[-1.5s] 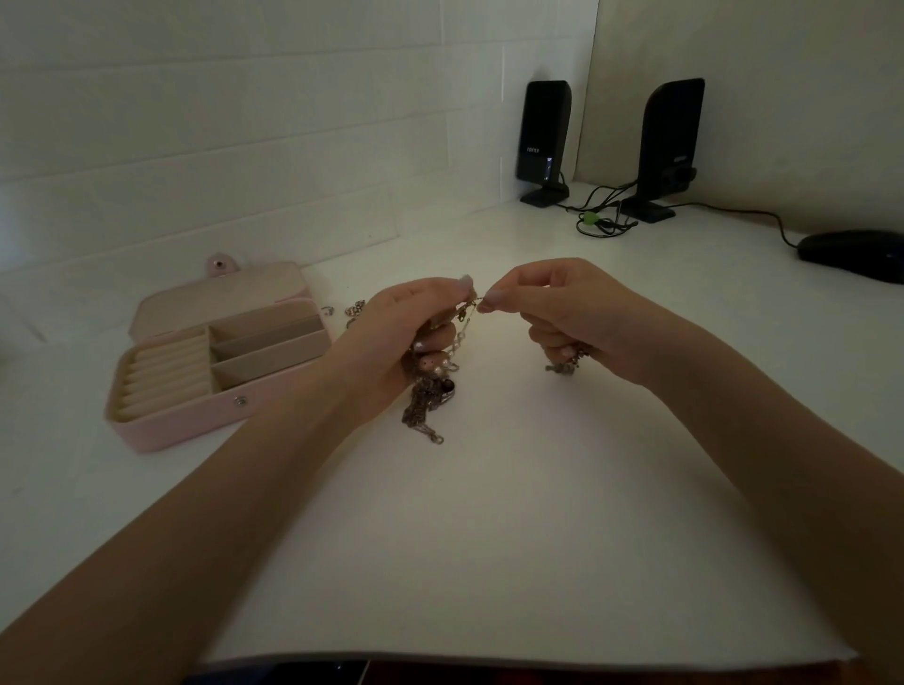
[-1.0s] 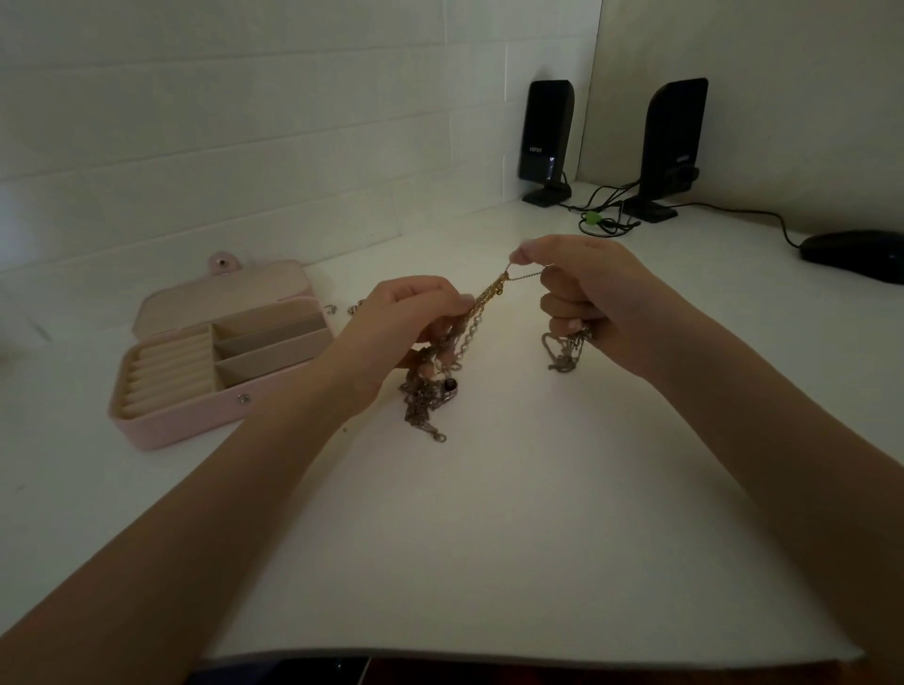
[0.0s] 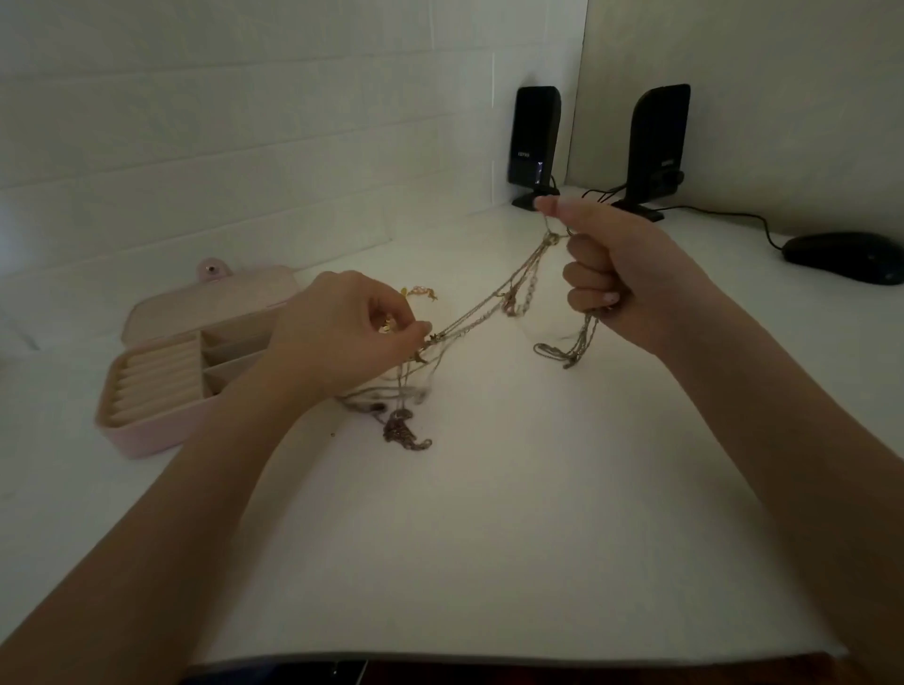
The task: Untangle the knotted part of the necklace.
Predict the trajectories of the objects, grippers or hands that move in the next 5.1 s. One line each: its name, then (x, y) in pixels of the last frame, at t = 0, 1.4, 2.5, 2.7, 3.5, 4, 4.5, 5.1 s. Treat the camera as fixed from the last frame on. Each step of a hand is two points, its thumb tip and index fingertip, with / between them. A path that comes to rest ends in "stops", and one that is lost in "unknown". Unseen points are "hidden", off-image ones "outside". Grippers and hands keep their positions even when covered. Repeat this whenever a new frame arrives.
thin silver necklace with pendant: (582, 328) (553, 357) (577, 343) (579, 340) (583, 341) (547, 276) (564, 329) (552, 325)
left hand: (429, 319)/(419, 341) (432, 283)/(440, 302) (455, 328)/(431, 343) (452, 340)/(431, 352) (431, 287)/(420, 342) (379, 251)/(419, 315) (406, 290)/(433, 295) (479, 313)/(477, 312)
right hand: (555, 208)/(541, 211) (498, 269)/(478, 288) (547, 218)/(533, 235) (538, 216)/(524, 235) (551, 221)/(534, 237) (559, 245)/(541, 264) (532, 208)/(516, 230) (512, 201)/(496, 222)

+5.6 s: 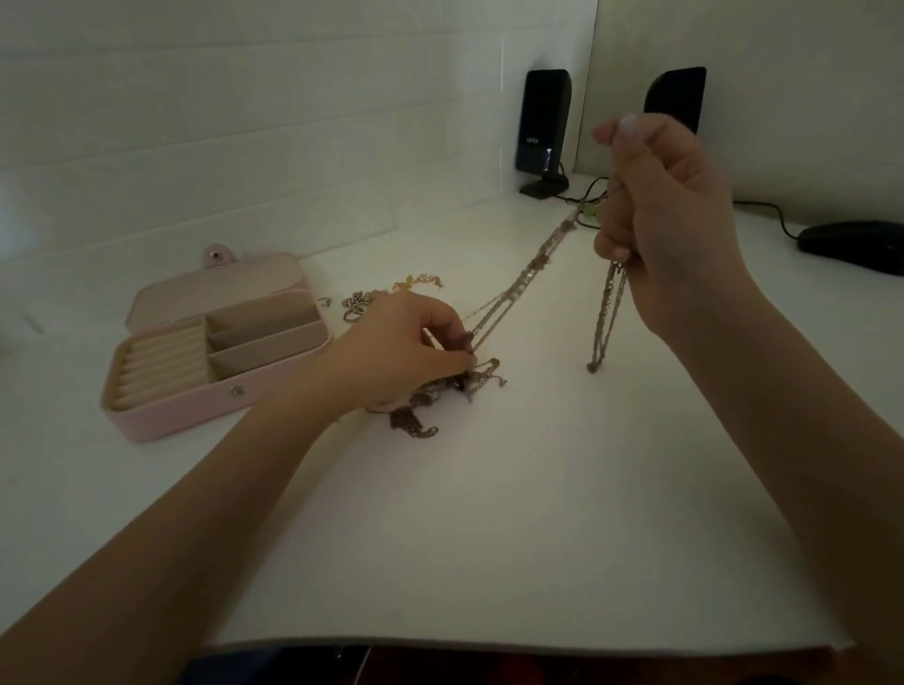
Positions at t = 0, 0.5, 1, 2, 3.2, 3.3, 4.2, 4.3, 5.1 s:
thin silver necklace with pendant: (607, 294) (588, 305) (554, 324) (552, 321) (623, 250) (632, 256) (561, 301) (558, 298) (546, 295)
left hand: (477, 356)/(470, 357) (468, 379)/(466, 352) (504, 281)/(494, 284) (464, 297)/(476, 269) (394, 250)/(396, 295) (421, 294)/(419, 325) (529, 297)/(535, 286) (524, 303)/(537, 282) (516, 312)/(523, 319)
right hand: (619, 125)/(595, 142) (559, 155)/(538, 172) (506, 189)/(489, 212) (502, 197)/(482, 217) (658, 165)/(633, 183) (652, 168)/(632, 188) (540, 219)/(522, 243) stops

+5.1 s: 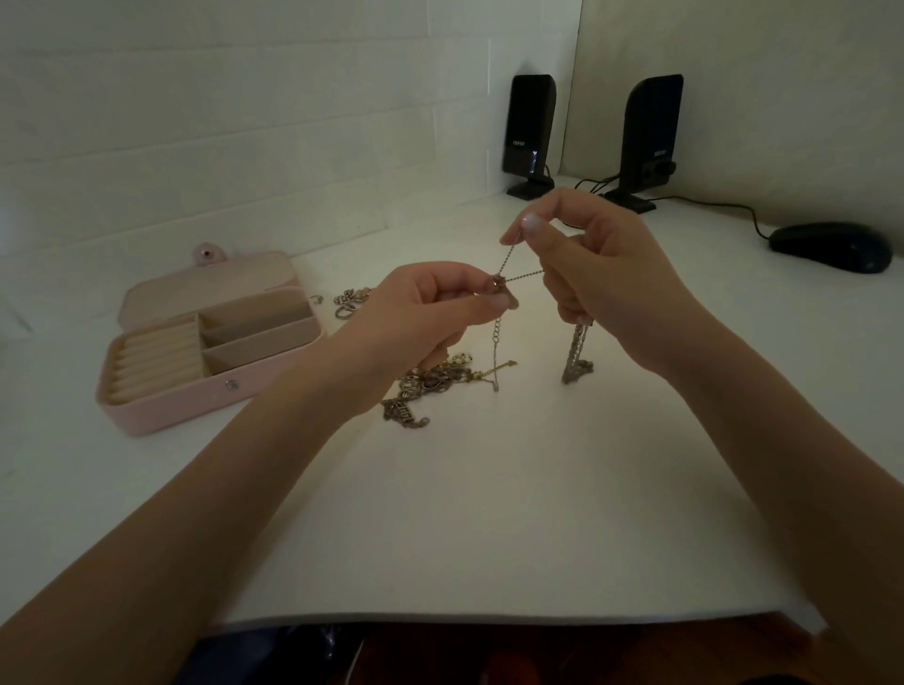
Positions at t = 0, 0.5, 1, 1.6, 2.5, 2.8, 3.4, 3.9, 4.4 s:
thin silver necklace with pendant: (531, 290) (524, 295) (497, 361) (491, 365) (496, 361) (494, 362) (492, 366) (492, 358) (490, 368)
left hand: (503, 305)/(509, 312) (516, 299)/(515, 321) (501, 309)/(489, 319) (504, 315)/(482, 329) (497, 278)/(476, 282) (488, 274)/(478, 274) (479, 290)/(468, 301) (449, 278)/(457, 294) (468, 283)/(470, 294)
right hand: (521, 214)/(510, 243) (505, 251)/(503, 269) (483, 291)/(486, 298) (487, 276)/(485, 292) (487, 263)/(491, 283) (482, 268)/(486, 288) (485, 282)/(492, 296) (528, 239)/(524, 257) (475, 270)/(478, 278)

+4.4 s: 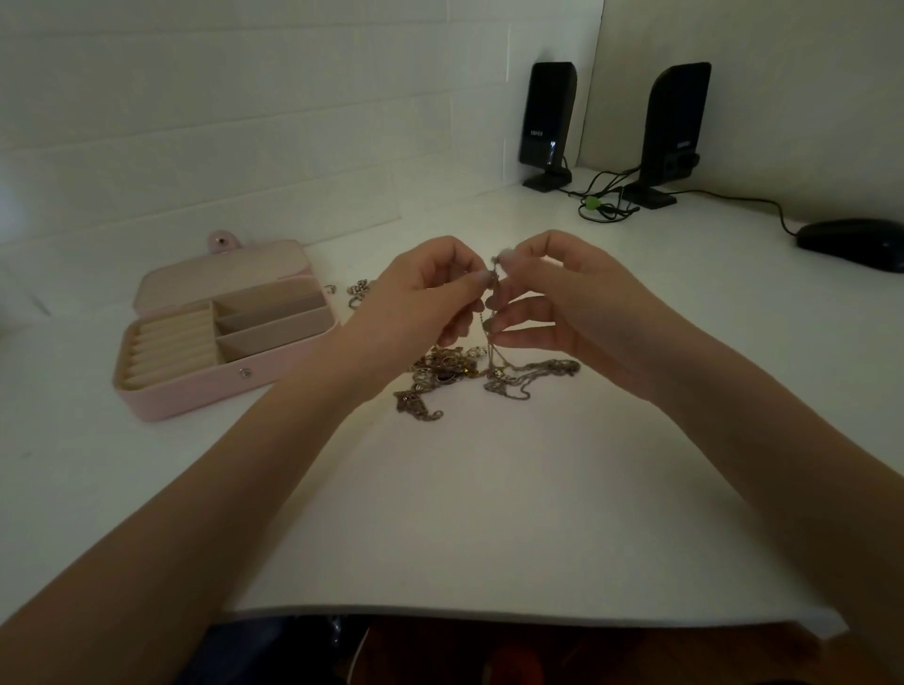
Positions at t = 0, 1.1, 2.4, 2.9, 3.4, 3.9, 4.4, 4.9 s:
thin silver necklace with pendant: (506, 362) (516, 364) (528, 328) (534, 328) (534, 271) (537, 279) (616, 282) (603, 335)
left hand: (485, 274)/(488, 286) (498, 290)/(487, 306) (477, 277)/(483, 303) (475, 275)/(444, 314) (478, 271)/(468, 275) (472, 268)/(464, 266) (546, 324)/(552, 328) (515, 302)/(560, 307)
right hand: (493, 261)/(496, 269) (509, 279)/(502, 287) (593, 169)/(585, 192) (585, 193)/(596, 208) (580, 232)/(608, 257) (589, 234)/(636, 279) (693, 237)/(757, 243) (634, 301)/(652, 310)

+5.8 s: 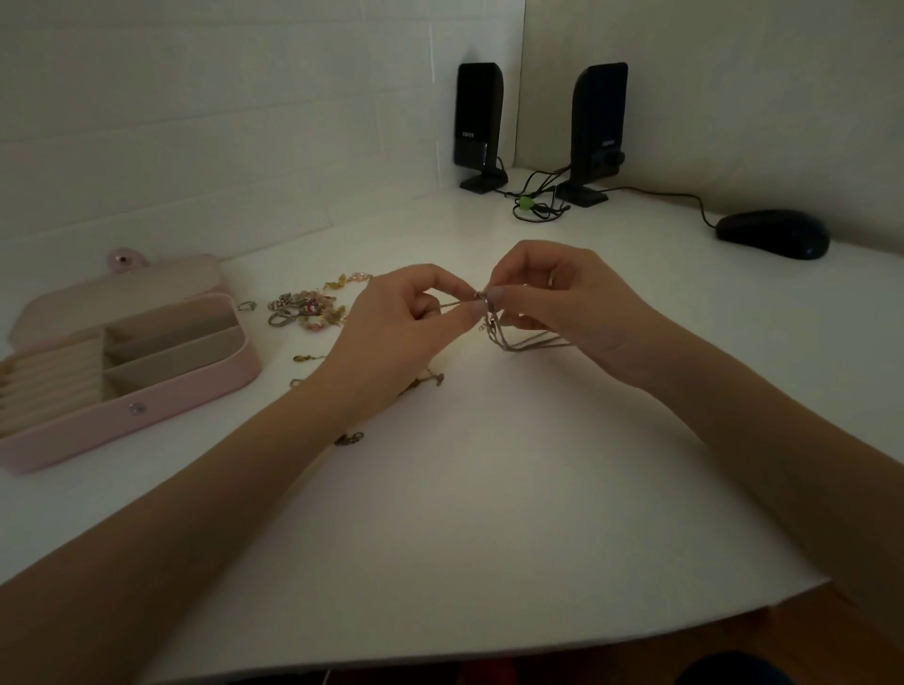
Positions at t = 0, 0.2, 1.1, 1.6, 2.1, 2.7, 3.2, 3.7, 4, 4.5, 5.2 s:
thin silver necklace with pendant: (506, 333) (502, 339) (498, 331) (499, 314) (497, 331) (507, 324) (520, 321) (520, 329) (505, 330) (498, 325) (483, 330)
left hand: (485, 297)/(478, 302) (476, 293)/(471, 304) (461, 324)/(463, 329) (454, 315)/(457, 320) (489, 283)/(484, 303) (462, 292)/(465, 309) (428, 280)/(433, 296) (418, 287)/(414, 301) (411, 282)/(413, 299) (420, 279)/(425, 293) (455, 285)/(459, 299)
right hand: (485, 297)/(489, 295) (483, 305)/(485, 302) (496, 290)/(488, 298) (487, 287)/(485, 298) (481, 291)/(480, 303) (505, 264)/(494, 276) (532, 234)/(522, 246) (570, 201)/(564, 210) (608, 202)/(579, 211) (604, 262)/(575, 272) (467, 291)/(462, 299)

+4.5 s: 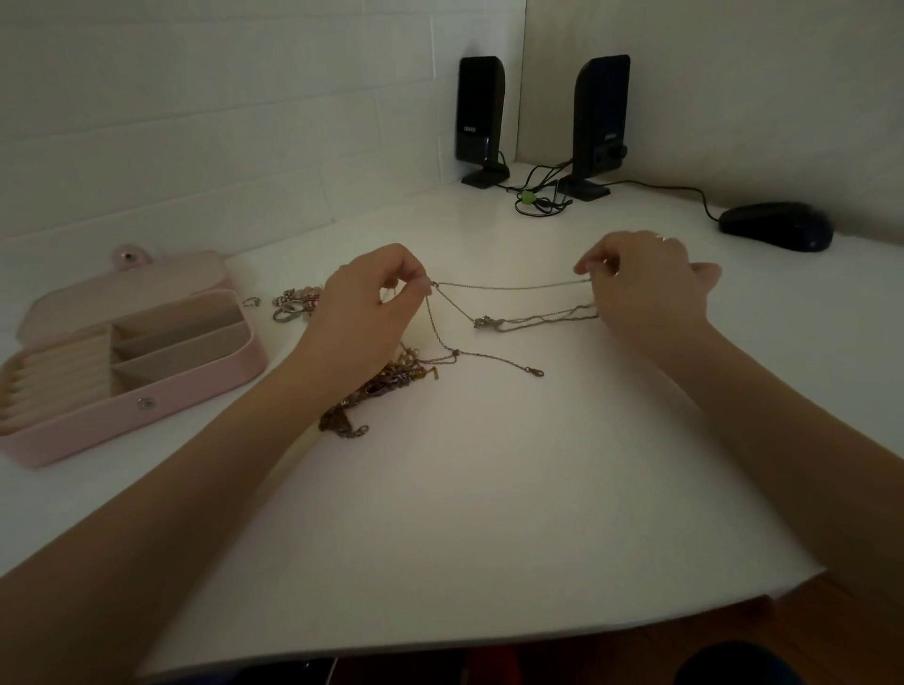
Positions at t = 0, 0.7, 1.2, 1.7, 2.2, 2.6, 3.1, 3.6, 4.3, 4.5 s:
thin silver necklace with pendant: (501, 319) (486, 323) (491, 332) (511, 313) (537, 299) (516, 295) (492, 319) (490, 319) (463, 316) (474, 262)
left hand: (424, 274)/(428, 288) (459, 279)/(463, 293) (441, 297)/(456, 271) (474, 345)/(470, 341) (415, 311)/(422, 295) (508, 333)/(511, 295) (466, 280)/(482, 298) (398, 227)/(423, 244) (343, 216)/(368, 232) (346, 220)/(370, 236)
right hand: (607, 255)/(577, 266) (470, 285)/(465, 293) (490, 265)/(490, 274) (515, 232)/(513, 245) (542, 230)/(538, 239) (527, 215)/(528, 229) (478, 283)/(478, 273) (486, 305)/(481, 306) (581, 221)/(561, 233) (616, 220)/(596, 227)

